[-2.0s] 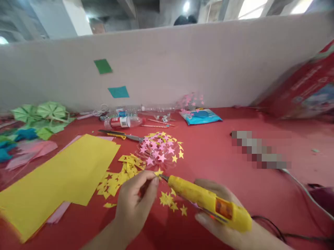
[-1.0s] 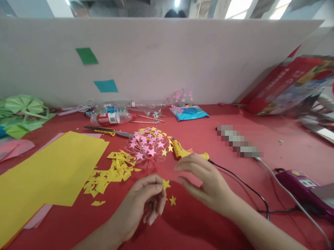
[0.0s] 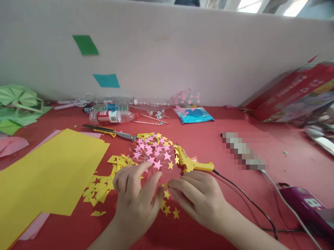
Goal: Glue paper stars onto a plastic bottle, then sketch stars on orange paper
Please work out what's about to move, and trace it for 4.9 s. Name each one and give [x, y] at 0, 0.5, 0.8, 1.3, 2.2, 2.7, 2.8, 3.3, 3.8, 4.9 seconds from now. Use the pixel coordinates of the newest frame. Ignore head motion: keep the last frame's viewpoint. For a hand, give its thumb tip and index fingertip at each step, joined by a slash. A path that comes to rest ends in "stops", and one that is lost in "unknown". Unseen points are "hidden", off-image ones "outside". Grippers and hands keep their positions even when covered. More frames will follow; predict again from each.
yellow paper star: [164, 185] [164, 185] [165, 187] [166, 187] [161, 183] [158, 181] [157, 182] [156, 177] stops
left hand: [155, 179]/[160, 174] [154, 177]/[163, 171] [155, 180]/[162, 173] [155, 179]/[163, 174] [153, 179]/[161, 175] [155, 179]/[159, 169] [155, 180]/[159, 170] [151, 169]/[152, 160] [147, 171]/[146, 161] [168, 197]/[162, 215]
right hand: [173, 186]/[170, 190] [174, 183]/[168, 190] [173, 183]/[168, 187] [172, 182]/[167, 183] [168, 179]/[168, 182] [174, 182]/[170, 183] [175, 183]/[171, 184] [176, 190]/[171, 191] [187, 179]/[181, 181] [178, 203]/[180, 211]

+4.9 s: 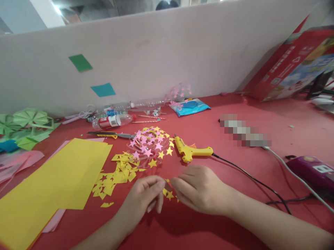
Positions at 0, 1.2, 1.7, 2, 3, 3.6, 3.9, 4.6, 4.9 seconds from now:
yellow hot glue gun: [190, 151] [199, 167] [195, 198] [194, 199] [192, 198] [192, 197] [183, 194] [204, 197] [170, 194]
yellow paper star: [168, 181] [160, 185] [142, 169] [143, 170] [143, 170] [143, 170] [140, 169] [172, 211] [193, 239]
left hand: [167, 179]/[163, 196] [157, 183]/[154, 200] [140, 174]/[144, 175] [142, 174]/[145, 176] [141, 174]/[144, 179] [142, 173]/[144, 179] [141, 172]/[142, 177] [166, 200]/[169, 208] [193, 233]/[208, 232]
right hand: [176, 183]/[180, 192] [186, 171]/[192, 169] [185, 212]/[188, 202] [178, 209]/[191, 202] [176, 203]/[193, 203] [176, 202]/[191, 202] [175, 205]/[184, 200] [190, 221]/[177, 194] [180, 238]/[170, 199]

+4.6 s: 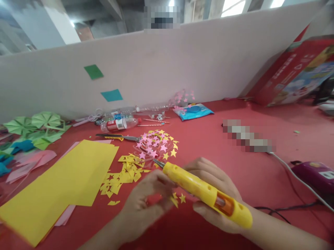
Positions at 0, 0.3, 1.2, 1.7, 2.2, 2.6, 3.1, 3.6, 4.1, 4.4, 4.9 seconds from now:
yellow hot glue gun: [206, 192] [175, 190] [175, 187] [177, 182] [191, 183] [195, 191] stops
yellow paper star: [176, 207] [196, 234] [191, 226] [191, 222] [173, 187] [173, 188] [149, 166] stops
left hand: [170, 197]/[174, 204] [196, 229]/[211, 228] [192, 228]/[195, 227] [188, 216]/[198, 220] [169, 189]/[171, 196] [168, 188]/[170, 196] [146, 170]/[148, 176] stops
right hand: [193, 211]/[181, 190] [184, 223]/[175, 196] [194, 177]/[174, 193] [180, 197]/[167, 192] [176, 192]/[182, 194] [179, 194]/[185, 197] [180, 194]/[191, 205] [179, 196]/[176, 203] [178, 199]/[178, 205] [179, 194]/[188, 207] [181, 190]/[190, 205]

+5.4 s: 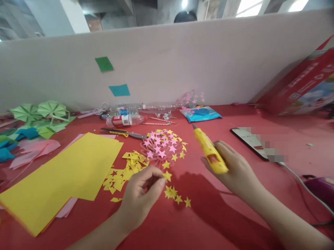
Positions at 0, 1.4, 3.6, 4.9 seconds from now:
yellow hot glue gun: [210, 151] [209, 165] stops
yellow paper star: [168, 176] [172, 180] [162, 180] [152, 165]
left hand: [164, 179]/[163, 189] [166, 189]/[165, 195] unknown
right hand: [207, 159]/[211, 162] [178, 176]/[178, 185] [166, 182]/[164, 186] [174, 172]/[169, 169]

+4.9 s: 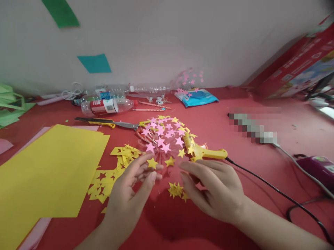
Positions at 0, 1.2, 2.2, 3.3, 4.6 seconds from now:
yellow paper star: hidden hidden hidden [174, 187] [182, 189]
left hand: [154, 171]/[151, 155] [116, 146]/[117, 160] [104, 145]/[108, 149] [170, 182]/[168, 190] [179, 189]/[177, 202]
right hand: [186, 173]/[178, 170] [181, 151]/[177, 145] [198, 166]/[199, 174] [180, 184]/[178, 188] [188, 189]/[183, 190]

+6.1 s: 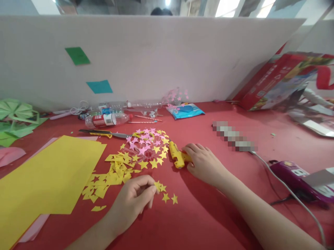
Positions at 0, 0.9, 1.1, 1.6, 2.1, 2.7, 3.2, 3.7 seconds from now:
yellow hot glue gun: [179, 156] [184, 200] [181, 199] [182, 202] [182, 202] [182, 202] [182, 203] [198, 194]
yellow paper star: [157, 185] [139, 168] [138, 169] [139, 170] [139, 170] [140, 169] [139, 169] [141, 173]
left hand: [156, 187]/[153, 201] [137, 170]/[137, 185] [137, 172]/[138, 186] [138, 172]/[140, 183] [137, 173]/[140, 184] [137, 173]/[139, 185] [137, 173]/[139, 185] [136, 176]/[141, 185]
right hand: [191, 163]/[182, 153] [168, 209]/[174, 199] [168, 206]/[176, 202] [169, 204]/[182, 204] [171, 201]/[185, 205] [172, 201]/[186, 205] [173, 200]/[186, 206] [181, 187]/[187, 191]

